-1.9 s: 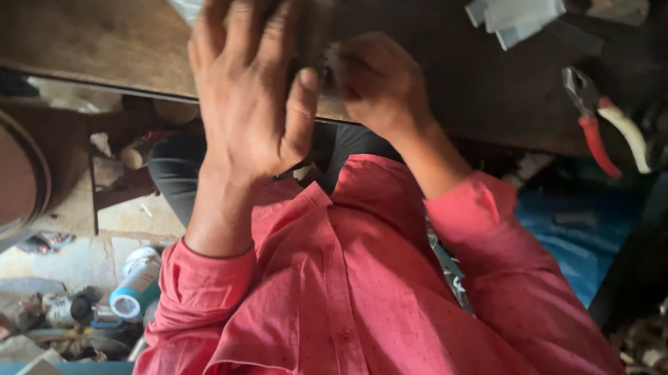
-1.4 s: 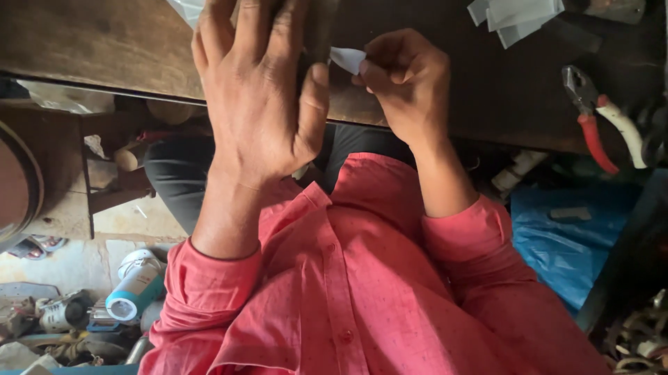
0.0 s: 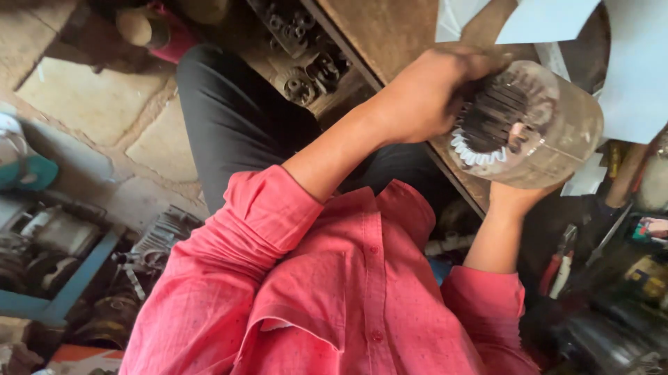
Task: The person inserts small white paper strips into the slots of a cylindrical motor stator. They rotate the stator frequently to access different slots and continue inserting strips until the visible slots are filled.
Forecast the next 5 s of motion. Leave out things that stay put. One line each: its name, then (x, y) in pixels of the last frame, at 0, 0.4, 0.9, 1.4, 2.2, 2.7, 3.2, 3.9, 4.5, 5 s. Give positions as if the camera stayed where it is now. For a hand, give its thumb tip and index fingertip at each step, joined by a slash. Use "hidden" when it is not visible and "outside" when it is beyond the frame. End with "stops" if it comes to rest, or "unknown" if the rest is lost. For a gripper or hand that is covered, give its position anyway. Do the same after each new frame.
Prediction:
cylindrical metal motor stator: (527, 125) (525, 125) (528, 123) (530, 122) (528, 123) (552, 142) (502, 104) (400, 117) (485, 141) (616, 215)
small white paper strip: hidden hidden hidden hidden hidden hidden hidden hidden (467, 174) (579, 198)
left hand: (462, 96)/(508, 54) (472, 97)/(513, 56) (476, 97)/(509, 65) (475, 94)/(508, 62) (469, 92)/(498, 59) (500, 146)/(506, 64) (467, 54)/(439, 81) (306, 70)/(340, 28) (415, 93)/(411, 109) (526, 134)/(519, 107)
right hand: (527, 130)/(582, 118) (521, 123)/(572, 103) (517, 128)/(565, 109) (515, 125)/(556, 104) (540, 140)/(567, 113) (596, 146)/(613, 149) unknown

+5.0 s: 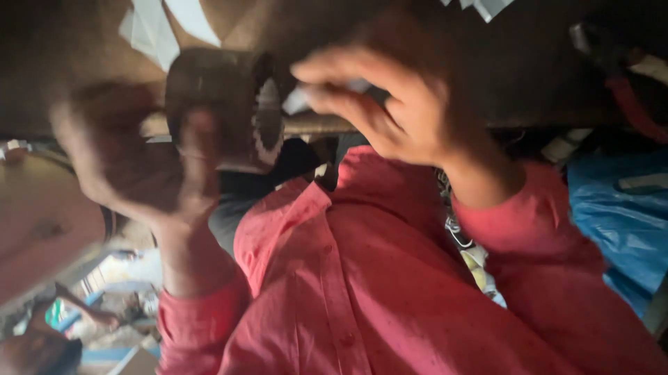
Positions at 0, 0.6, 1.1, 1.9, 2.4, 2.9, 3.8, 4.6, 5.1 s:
cylindrical metal motor stator: (224, 109) (224, 109) (224, 109) (224, 109) (235, 115) (234, 121) (239, 120) (287, 90) (294, 87)
small white paper strip: (303, 98) hidden hidden (314, 126) (289, 116) (290, 116) (292, 116) hidden hidden
left hand: (214, 97)/(183, 90) (229, 83)/(203, 79) (215, 81)/(185, 77) (201, 127)/(131, 81) (196, 140)/(189, 96) (201, 148)/(196, 109) (204, 152)/(202, 113) (275, 175)/(197, 111) (278, 180)/(206, 109)
right hand: (325, 92)/(320, 67) (270, 77)/(250, 70) (289, 94)/(249, 70) (295, 120)/(291, 111) (301, 121)/(289, 113) (304, 127)/(297, 118) (305, 125)/(301, 110) (335, 75)/(345, 23) (346, 80)/(349, 42)

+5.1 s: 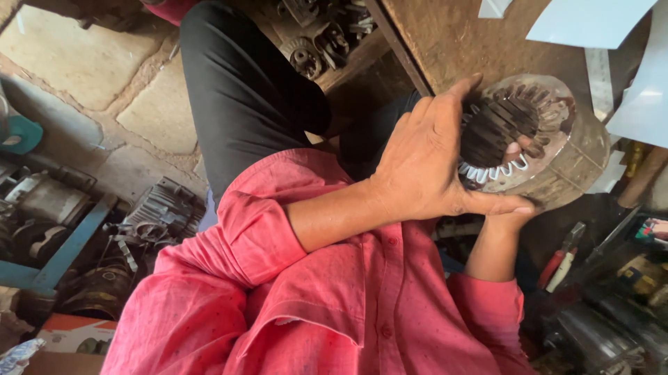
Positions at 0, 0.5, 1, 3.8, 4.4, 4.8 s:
cylindrical metal motor stator: (532, 143) (533, 143) (527, 142) (589, 193) (593, 189) (607, 192)
small white paper strip: hidden hidden hidden (647, 194) (518, 163) hidden
left hand: (514, 216)/(467, 76) (514, 218)/(465, 72) (516, 211)/(490, 69) (647, 159)/(620, 175) (615, 198)/(615, 190) (616, 214)/(645, 189)
right hand: (509, 150)/(516, 121) (513, 148)/(520, 116) (503, 154)/(535, 122) (636, 191)/outside (513, 146)/(527, 146) (507, 159)/(514, 158)

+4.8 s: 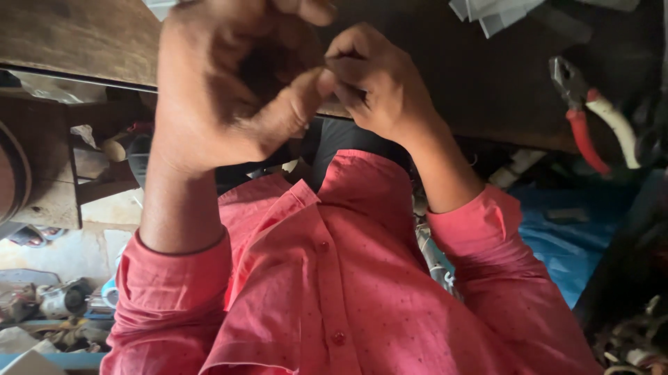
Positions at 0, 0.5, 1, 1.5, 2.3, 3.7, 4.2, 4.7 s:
cylindrical metal motor stator: (269, 68) (275, 56) (273, 49) (285, 49) (342, 42) (295, 63) (278, 69) (278, 69)
left hand: (325, 72)/(307, 27) (328, 93)/(307, 47) (325, 93)/(310, 50) (321, 111)/(304, 63) (279, 134)/(207, 3) (262, 137)/(202, 12) outside outside
right hand: (334, 81)/(335, 75) (321, 89)/(333, 76) (367, 69)/(362, 61) (358, 71)/(353, 57) (378, 60)/(391, 14) outside outside outside

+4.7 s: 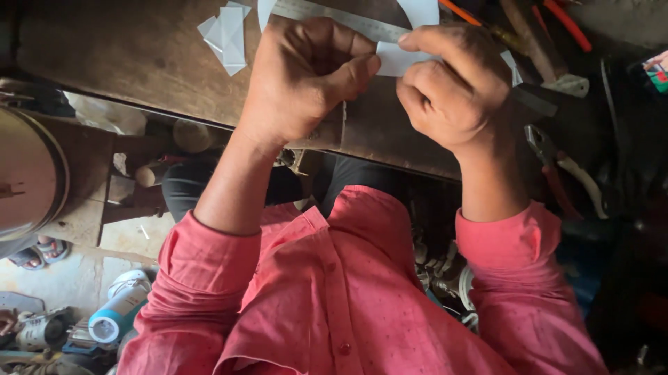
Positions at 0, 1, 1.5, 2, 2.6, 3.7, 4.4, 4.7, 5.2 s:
cylindrical metal motor stator: (313, 120) (313, 120) (315, 110) (311, 112) (308, 111) (313, 96) (391, 91) (400, 96) (397, 92)
small white paper strip: (402, 59) (376, 102) (363, 110) (359, 106) (355, 100) hidden hidden hidden hidden
left hand: (373, 64)/(364, 65) (366, 98)/(349, 93) (368, 100)/(353, 89) (372, 106)/(352, 71) (368, 108)/(349, 65) (366, 133)/(361, 93) (301, 122)/(284, 64) (314, 130)/(296, 65) (309, 119)/(292, 62)
right hand: (412, 63)/(413, 75) (351, 102)/(359, 92) (346, 112)/(349, 100) (357, 114)/(365, 111) (353, 111)/(361, 105) (352, 103)/(353, 91) (417, 91)/(419, 62) (401, 104)/(421, 70) (404, 105)/(428, 66)

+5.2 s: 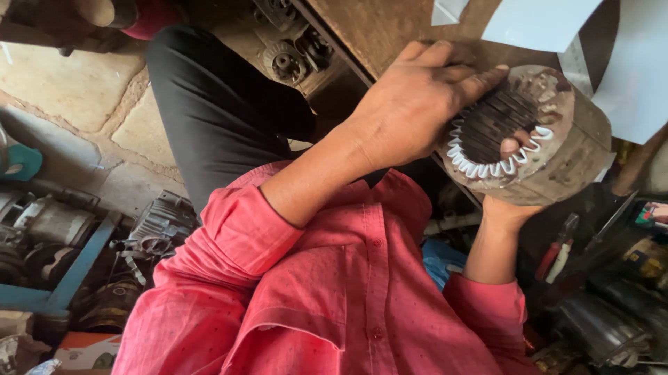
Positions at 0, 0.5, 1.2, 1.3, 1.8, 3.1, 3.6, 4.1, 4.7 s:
cylindrical metal motor stator: (527, 135) (522, 122) (524, 112) (521, 111) (517, 112) (522, 122) (505, 107) (491, 96) (509, 102)
left hand: (451, 121)/(505, 60) (470, 98)/(490, 60) (465, 83)/(489, 54) (468, 85)/(486, 53) (466, 83)/(482, 57) (467, 95)/(492, 55) (454, 15)/(449, 4) (342, 62)/(346, 46) (403, 84)/(398, 69)
right hand: (525, 152)/(566, 129) (566, 155)/(582, 114) (501, 123)/(586, 116) (505, 122)/(582, 112) (501, 120)/(583, 113) (504, 136)/(592, 118) unknown

